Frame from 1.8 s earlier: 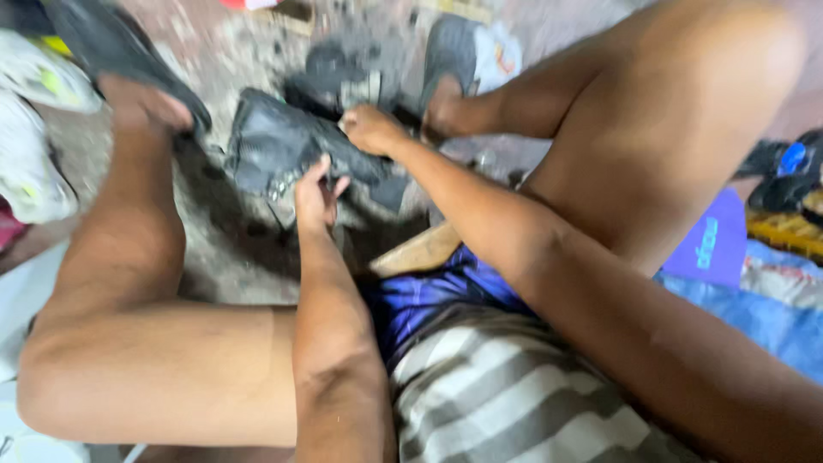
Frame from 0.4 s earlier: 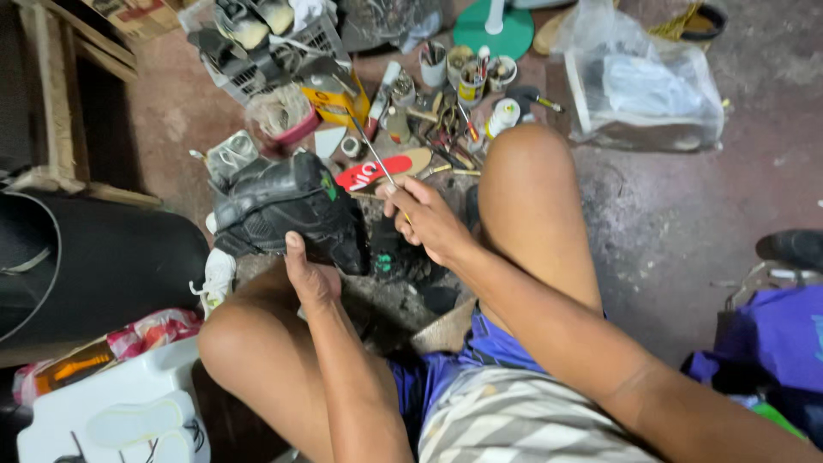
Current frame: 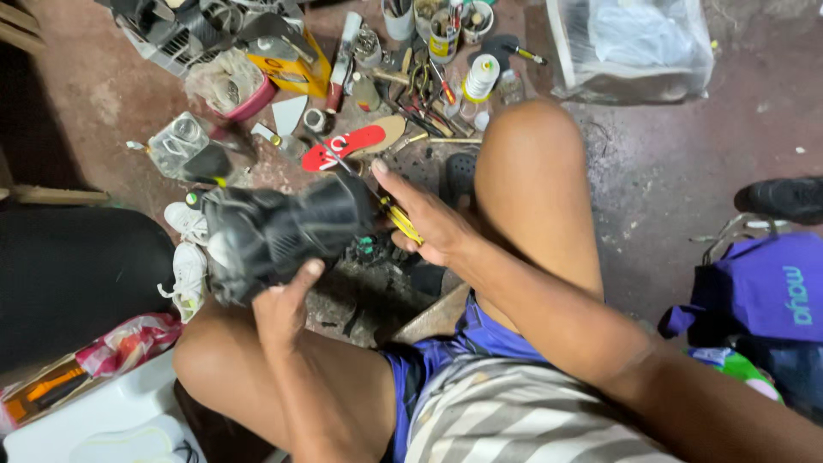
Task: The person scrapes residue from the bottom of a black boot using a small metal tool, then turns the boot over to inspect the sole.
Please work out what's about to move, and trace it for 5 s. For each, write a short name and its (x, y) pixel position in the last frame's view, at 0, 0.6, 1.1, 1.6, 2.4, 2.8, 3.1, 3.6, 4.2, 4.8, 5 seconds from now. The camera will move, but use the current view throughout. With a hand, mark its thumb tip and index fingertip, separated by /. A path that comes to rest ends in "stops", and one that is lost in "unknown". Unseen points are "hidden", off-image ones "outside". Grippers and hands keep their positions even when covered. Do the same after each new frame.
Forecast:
black boot: (289, 234) (316, 228) (305, 226) (298, 262) (279, 253) (288, 248) (292, 253) (280, 256) (284, 267) (272, 256) (274, 254)
yellow-handled screwdriver: (390, 210) (372, 203) (358, 204) (356, 222) (324, 230) (321, 221) (333, 233) (302, 253) (306, 249) (318, 258) (311, 253)
left hand: (315, 264)/(295, 239) (230, 247)/(230, 230) (280, 276)/(278, 233) (262, 233)/(254, 212) (270, 224)/(214, 236) (304, 229)/(229, 224) (306, 236)/(245, 223) (230, 261)/(228, 233) (225, 241)/(228, 226) (245, 260)/(228, 232) (266, 252)/(236, 227)
right hand: (384, 166)/(366, 197) (357, 245)/(356, 208) (351, 265)/(354, 201) (358, 242)/(355, 218) (354, 248)/(332, 223) (357, 244)/(331, 219) (348, 248)/(327, 229) (343, 270)/(304, 245) (354, 268)/(313, 241) (365, 282)/(325, 250) (351, 285)/(317, 250)

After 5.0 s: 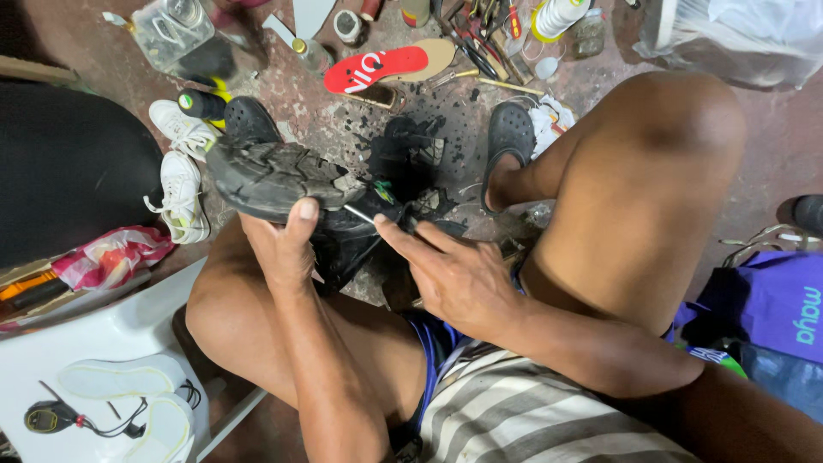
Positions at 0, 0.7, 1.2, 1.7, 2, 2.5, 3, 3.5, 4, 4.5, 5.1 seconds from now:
black boot: (315, 206) (350, 219) (338, 232) (338, 224) (339, 229) (355, 231) (347, 238) (357, 227) (366, 223) (341, 227) (347, 222)
yellow-handled screwdriver: (370, 220) (385, 172) (370, 216) (351, 213) (349, 202) (379, 185) (359, 204) (352, 181) (378, 173) (368, 198) (366, 212)
left hand: (310, 207)/(268, 162) (300, 165)/(294, 130) (209, 194)/(253, 156) (230, 184)/(268, 157) (245, 189)/(280, 166) (241, 189)/(281, 158) (249, 196)/(293, 169) (300, 182)/(302, 157) (332, 174)/(302, 153) (218, 192)/(255, 151) (231, 183)/(257, 155)
right hand: (412, 265)/(380, 219) (429, 187)/(387, 165) (430, 235)/(387, 215) (411, 265)/(360, 211) (397, 227)/(359, 198) (431, 192)/(388, 178) (422, 243)/(369, 202) (404, 216)/(365, 182) (417, 194)/(388, 171) (424, 227)/(382, 192) (419, 246)/(379, 208)

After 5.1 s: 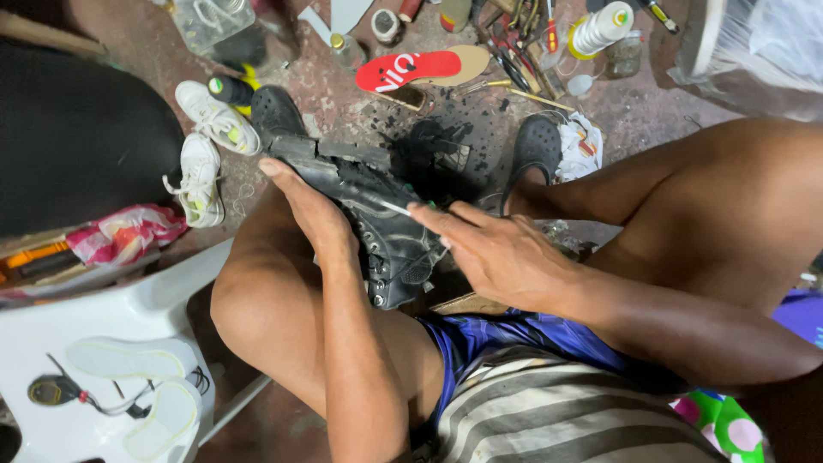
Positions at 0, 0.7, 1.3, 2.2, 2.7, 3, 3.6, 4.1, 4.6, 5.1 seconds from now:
black boot: (373, 219) (393, 227) (413, 225) (375, 218) (378, 220) (381, 218) (384, 220) (388, 218) (385, 227) (392, 224)
yellow-handled screwdriver: (403, 210) (400, 205) (443, 144) (424, 214) (403, 200) (405, 195) (431, 193) (442, 199) (423, 199) (425, 193)
left hand: (266, 169)/(288, 145) (310, 161)/(337, 146) (307, 157)/(344, 137) (261, 180)/(284, 157) (274, 175)/(295, 149) (286, 175)/(309, 147) (303, 178)/(338, 168) (282, 166)/(293, 137) (273, 166)/(286, 138) (291, 164)/(333, 146)
right hand: (452, 248)/(417, 206) (448, 241)/(413, 199) (408, 204)/(445, 168) (449, 231)/(427, 206) (449, 231)/(414, 193) (448, 227)/(414, 189) (442, 209)/(408, 183) (473, 222)/(435, 183) (471, 228)/(433, 194) (448, 213)/(416, 180)

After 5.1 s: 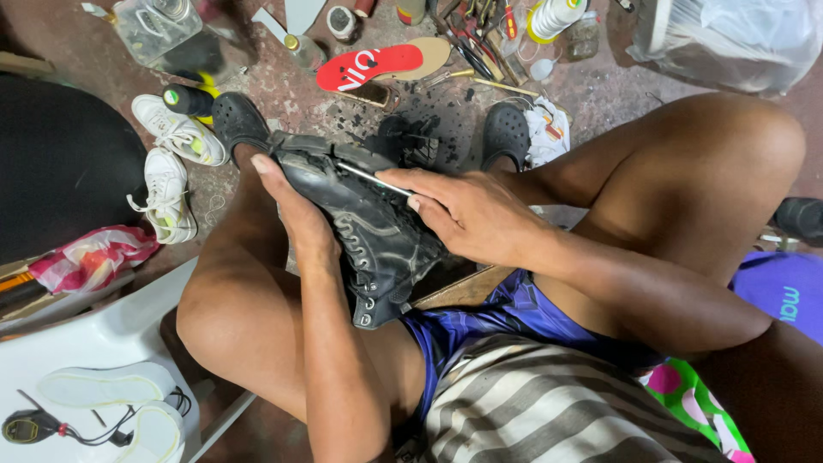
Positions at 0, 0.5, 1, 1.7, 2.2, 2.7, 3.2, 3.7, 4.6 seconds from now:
black boot: (366, 221) (357, 212) (358, 212) (359, 209) (366, 215) (391, 223) (369, 218) (373, 226) (359, 228)
yellow-handled screwdriver: (392, 188) (394, 189) (388, 188) (401, 181) (393, 182) (403, 176) (425, 187) (426, 183) (400, 208)
left hand: (256, 165)/(301, 146) (244, 158)/(258, 143) (255, 165)/(306, 158) (260, 155)/(299, 156) (279, 167)/(312, 171) (328, 165)/(345, 172) (299, 171)/(328, 179) (289, 172)/(298, 151) (251, 171)/(279, 138)
right hand: (417, 207)/(382, 175) (442, 215)/(405, 184) (441, 220)/(398, 180) (447, 216)/(411, 175) (443, 215)/(402, 176) (429, 197)/(397, 163) (455, 203)/(419, 175) (442, 195)/(409, 179) (439, 227)/(399, 199)

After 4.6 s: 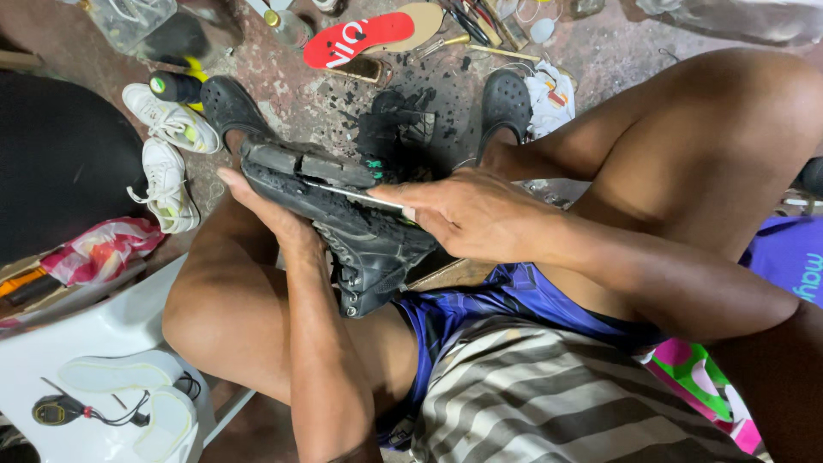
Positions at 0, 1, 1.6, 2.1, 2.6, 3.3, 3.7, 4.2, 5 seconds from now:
black boot: (345, 219) (344, 213) (346, 202) (349, 218) (342, 218) (342, 214) (353, 217) (351, 213) (344, 206)
yellow-handled screwdriver: (373, 199) (356, 196) (359, 181) (371, 172) (331, 188) (339, 190) (347, 176) (349, 177) (361, 183)
left hand: (221, 174)/(250, 134) (219, 170)/(245, 122) (255, 160)/(251, 129) (248, 158)/(280, 136) (238, 165)/(286, 142) (267, 169)/(278, 148) (258, 168)/(305, 148) (278, 155)/(289, 146) (234, 164)/(286, 139)
right hand: (415, 216)/(371, 190) (405, 225)/(356, 186) (379, 193)/(341, 162) (395, 182)/(355, 166) (392, 225)/(345, 186) (405, 222)/(358, 185) (361, 185)/(325, 155) (405, 207)/(356, 173) (422, 219)/(378, 176)

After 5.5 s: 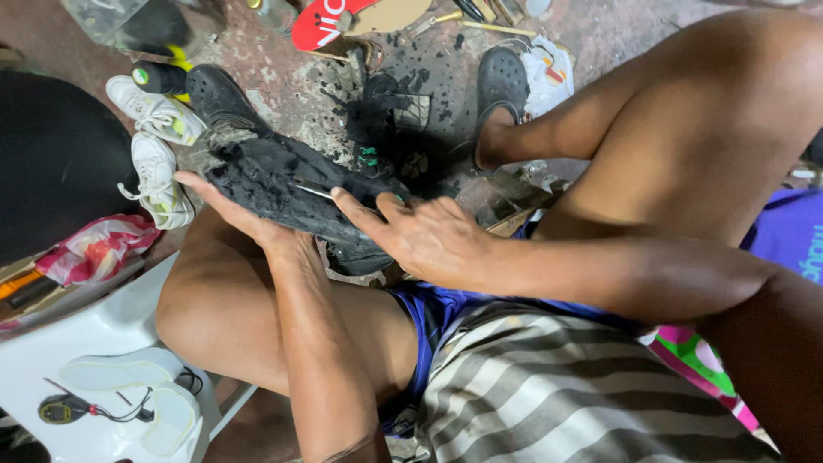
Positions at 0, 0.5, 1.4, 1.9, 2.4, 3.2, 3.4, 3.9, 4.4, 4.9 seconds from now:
black boot: (309, 193) (326, 198) (296, 179) (286, 156) (329, 150) (355, 190) (357, 192) (355, 195) (351, 205) (337, 194)
yellow-handled screwdriver: (328, 195) (321, 168) (411, 175) (444, 178) stops
red insole with white lettering: (328, 18) (328, 18) (328, 18) (328, 18) (347, 15) outside outside outside outside outside
tan insole: (390, 14) (390, 14) (390, 14) (390, 14) (390, 14) (390, 14) (390, 14) outside (405, 30) (396, 37)
left hand: (178, 175)/(229, 128) (214, 166)/(241, 119) (169, 163)/(174, 109) (217, 152)/(205, 108) (335, 143)/(308, 134) (275, 65)/(248, 63) (272, 65)/(245, 61) (275, 71)/(245, 64) (280, 78)/(246, 66) (278, 82)/(240, 67)
right hand: (406, 245)/(342, 190) (379, 196)/(338, 163) (402, 166)/(388, 113) outside (391, 39)/(363, 1) (430, 47)/(409, 47) (438, 38)/(413, 14) (435, 44)/(436, 31) (447, 59)/(453, 51) (445, 63)/(447, 34)

